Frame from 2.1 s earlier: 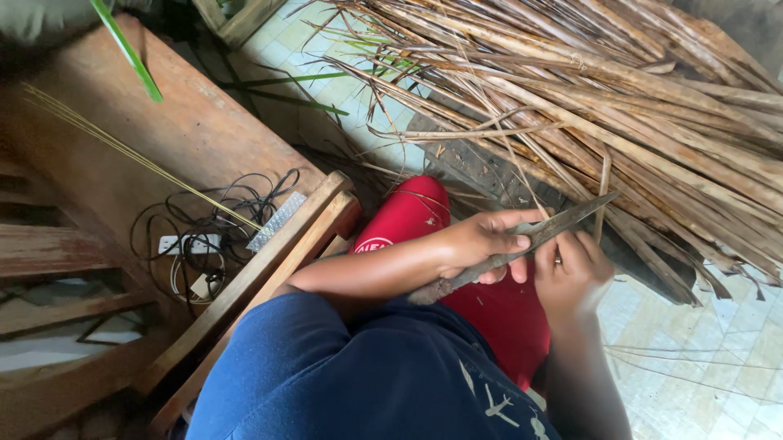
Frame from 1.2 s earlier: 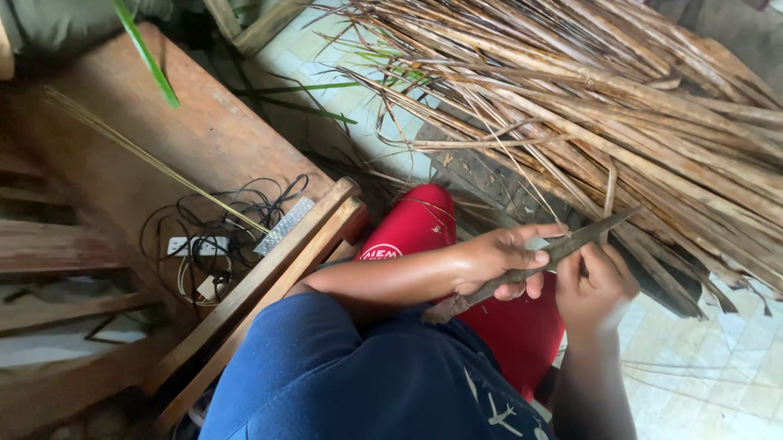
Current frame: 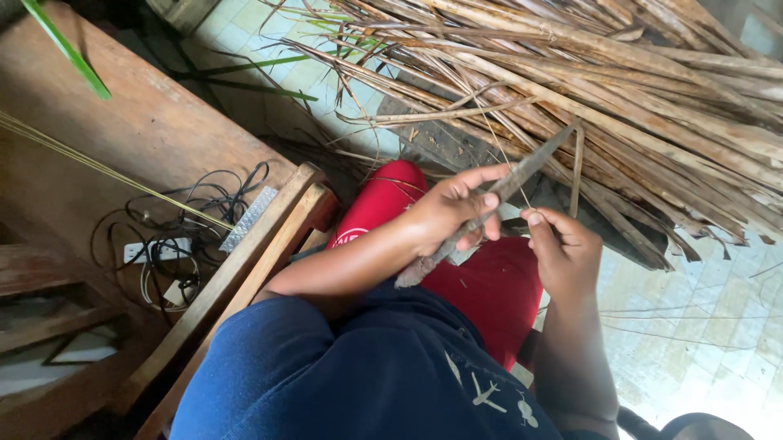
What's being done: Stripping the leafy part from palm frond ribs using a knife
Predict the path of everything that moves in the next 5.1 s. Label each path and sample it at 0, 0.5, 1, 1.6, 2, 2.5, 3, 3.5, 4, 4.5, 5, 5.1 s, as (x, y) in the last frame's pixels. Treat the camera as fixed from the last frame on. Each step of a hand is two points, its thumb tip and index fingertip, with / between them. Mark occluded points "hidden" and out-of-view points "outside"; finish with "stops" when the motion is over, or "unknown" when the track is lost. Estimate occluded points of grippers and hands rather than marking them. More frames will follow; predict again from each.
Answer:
long pointed knife: (493, 200) (419, 143) (390, 152) (472, 200) (468, 219) (479, 244) (483, 232) (451, 157) (484, 222) (476, 218) (400, 120) (389, 108)
thin palm rib: (500, 147) (530, 182) (633, 308) (495, 146) (492, 154) (473, 177) (481, 168) (513, 171) (508, 169) (500, 160) (519, 186) (520, 184)
left hand: (495, 202)/(513, 169) (425, 132)/(435, 99) (398, 122)/(404, 98) (470, 201)/(497, 170) (464, 220)/(500, 188) (463, 248)/(501, 224) (468, 237)/(509, 209) (453, 173)/(479, 136) (476, 230)/(508, 201) (468, 218)/(501, 188) (403, 119)/(421, 83) (390, 107)/(403, 68)
right hand: (532, 216)/(525, 212) (634, 239)/(628, 226) (684, 232)/(708, 212) (508, 200)/(503, 205) (500, 210)/(498, 208) (508, 239)/(499, 231) (500, 234)/(499, 230) (514, 229)/(513, 225) (512, 237)/(511, 231) (512, 252)/(503, 246) (599, 308)/(587, 312) (655, 314)/(646, 319)

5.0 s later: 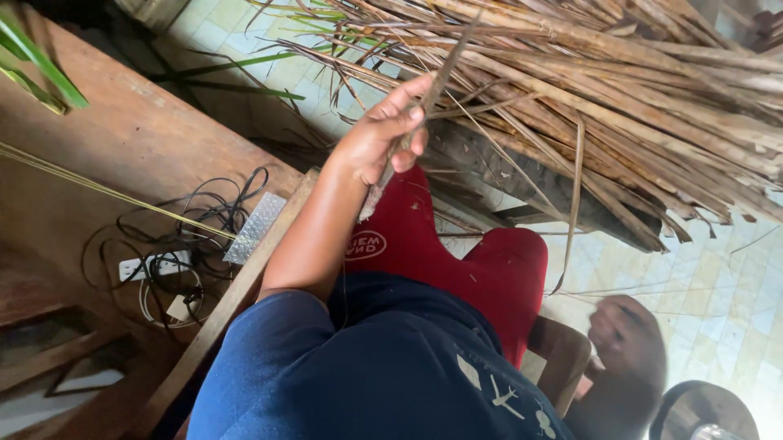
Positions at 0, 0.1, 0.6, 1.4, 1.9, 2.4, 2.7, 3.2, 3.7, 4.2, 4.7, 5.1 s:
long pointed knife: (418, 120) (407, 108) (518, 225) (520, 253) (508, 217) (506, 220) (495, 207) (502, 245) (470, 174) (391, 112) (504, 223) (492, 193)
thin palm rib: (526, 178) (526, 177) (572, 169) (494, 188) (525, 163) (524, 161) (516, 157) (517, 173) (507, 178) (757, 280) (533, 143) (511, 138)
left hand: (422, 120)/(438, 82) (409, 107)/(419, 68) (510, 227)/(544, 190) (498, 250)/(541, 235) (501, 228)/(532, 197) (503, 230)/(530, 199) (495, 208)/(518, 179) (502, 246)/(532, 220) (475, 172)/(493, 139) (399, 93)/(400, 61) (509, 223)/(532, 190) (496, 191)/(514, 161)
right hand: (610, 292)/(599, 296) (663, 294)/(655, 299) (560, 232)/(563, 227) (539, 245)/(535, 241) (532, 226)/(525, 223) (533, 225)/(524, 224) (532, 234)/(523, 228) (525, 236)/(518, 234) (540, 268)/(525, 267) (707, 309)/(721, 282) (541, 206)/(526, 218) (536, 224)/(531, 217)

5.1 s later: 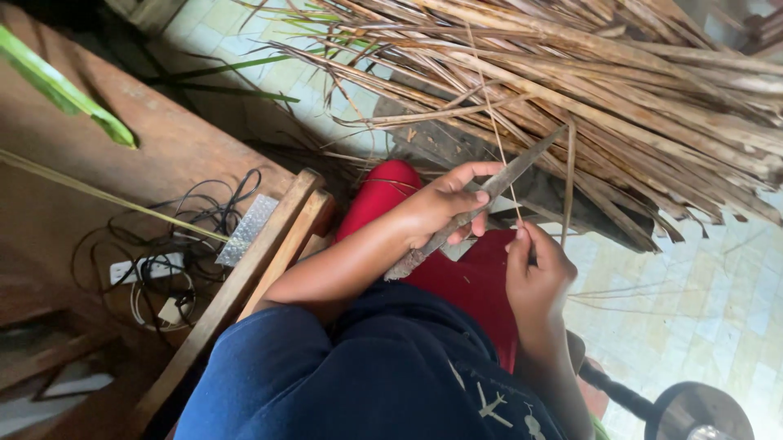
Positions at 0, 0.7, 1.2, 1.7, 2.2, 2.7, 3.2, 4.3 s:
long pointed knife: (481, 199) (482, 206) (462, 182) (371, 124) (501, 239) (499, 245) (506, 248) (498, 220)
thin palm rib: (499, 144) (494, 152) (504, 182) (512, 162) (520, 142) (537, 164) (532, 162) (505, 148)
left hand: (485, 197)/(502, 167) (487, 211)/(512, 174) (467, 178)/(488, 142) (378, 102)/(385, 55) (507, 237)/(531, 194) (505, 243)/(532, 207) (523, 234)/(536, 207) (512, 214)/(529, 177)
right hand: (524, 230)/(519, 223) (534, 235)/(529, 229) (544, 255)/(542, 246) (713, 296)/(693, 279) (536, 213)/(527, 227) (565, 214)/(557, 216) (567, 212)/(558, 210) (556, 211)/(551, 209)

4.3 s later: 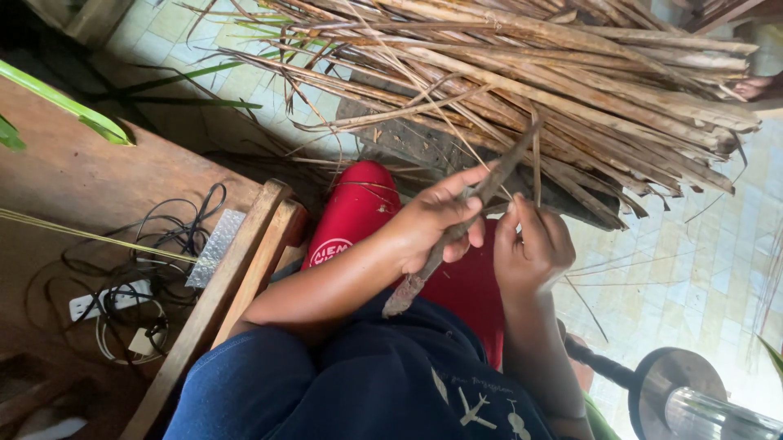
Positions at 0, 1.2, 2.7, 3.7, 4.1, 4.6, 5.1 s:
long pointed knife: (466, 214) (468, 226) (482, 231) (489, 240) (459, 205) (438, 162) (348, 109)
thin palm rib: (465, 142) (471, 137) (490, 146) (494, 153) (473, 138) (486, 140) (498, 141)
left hand: (479, 208)/(492, 168) (473, 217)/(488, 178) (489, 229)/(503, 184) (494, 237)/(517, 197) (466, 201)/(488, 164) (445, 150)/(461, 120) (347, 82)/(347, 43)
right hand: (521, 201)/(516, 199) (504, 201)/(500, 196) (527, 212)/(518, 220) (527, 218)/(523, 213) (525, 240)/(523, 226) unknown

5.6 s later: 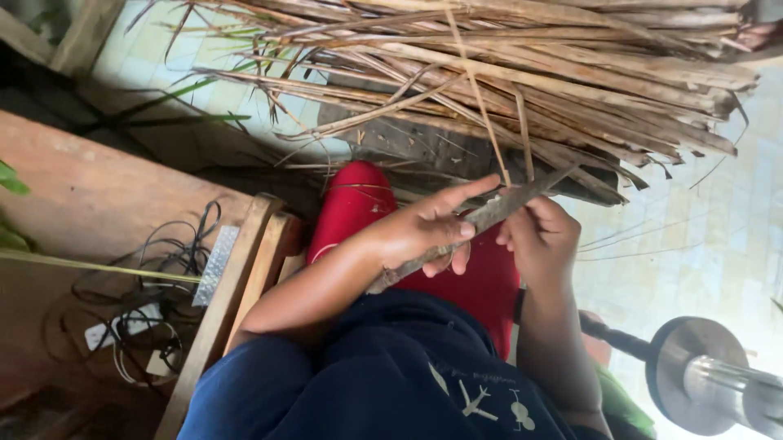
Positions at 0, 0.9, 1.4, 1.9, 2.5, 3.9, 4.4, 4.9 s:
long pointed knife: (473, 227) (479, 238) (451, 199) (464, 235) (456, 225) (438, 209) (401, 176) (294, 138)
thin palm rib: (492, 137) (488, 159) (458, 141) (460, 156) (457, 160) (446, 158) (504, 183) (496, 182)
left hand: (469, 228)/(494, 179) (484, 236)/(506, 194) (460, 201)/(469, 159) (471, 226)/(485, 186) (461, 224)/(480, 186) (435, 212)/(457, 170) (401, 184)/(414, 139) (297, 115)/(275, 68)
right hand: (513, 203)/(508, 194) (536, 213)/(517, 209) (513, 205)/(508, 202) (508, 207)/(506, 201) (502, 206)/(503, 202) (544, 259)/(541, 251) (700, 310)/(689, 300) (763, 328)/(761, 308)

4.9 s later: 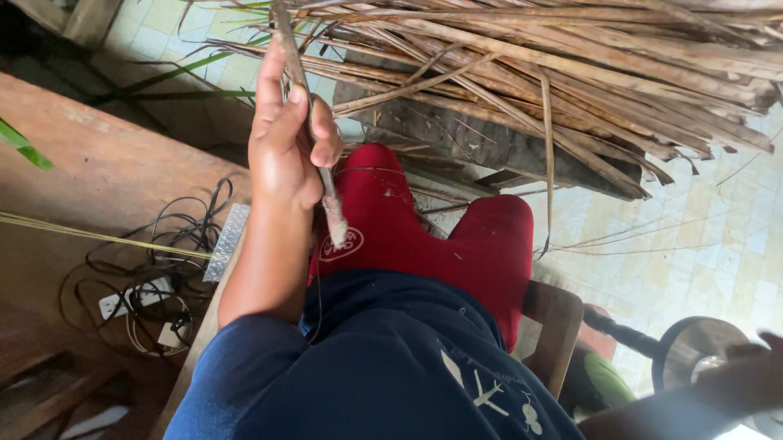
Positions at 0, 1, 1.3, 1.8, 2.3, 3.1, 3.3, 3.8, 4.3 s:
long pointed knife: (308, 120) (482, 248) (484, 247) (482, 241) (478, 238) (478, 235) (479, 222) (469, 224) (463, 220)
thin palm rib: (513, 173) (491, 168) (490, 164) (465, 164) (483, 157) (484, 158) (490, 155) (478, 156) (482, 153)
left hand: (312, 95)/(291, 44) (482, 251)/(516, 211) (486, 249)/(514, 206) (498, 225)/(511, 196) (491, 227)/(505, 193) (472, 239)/(502, 202) (470, 224)/(495, 189) (465, 233)/(490, 199) (465, 229)/(492, 195)
right hand: (782, 338)/(782, 318) (526, 216)/(522, 219) (529, 214)/(519, 219) (484, 259)/(512, 218) (526, 206)/(514, 208) (503, 227)/(502, 238) (502, 217)/(496, 220) (498, 218)/(487, 221) (501, 226)/(493, 220)

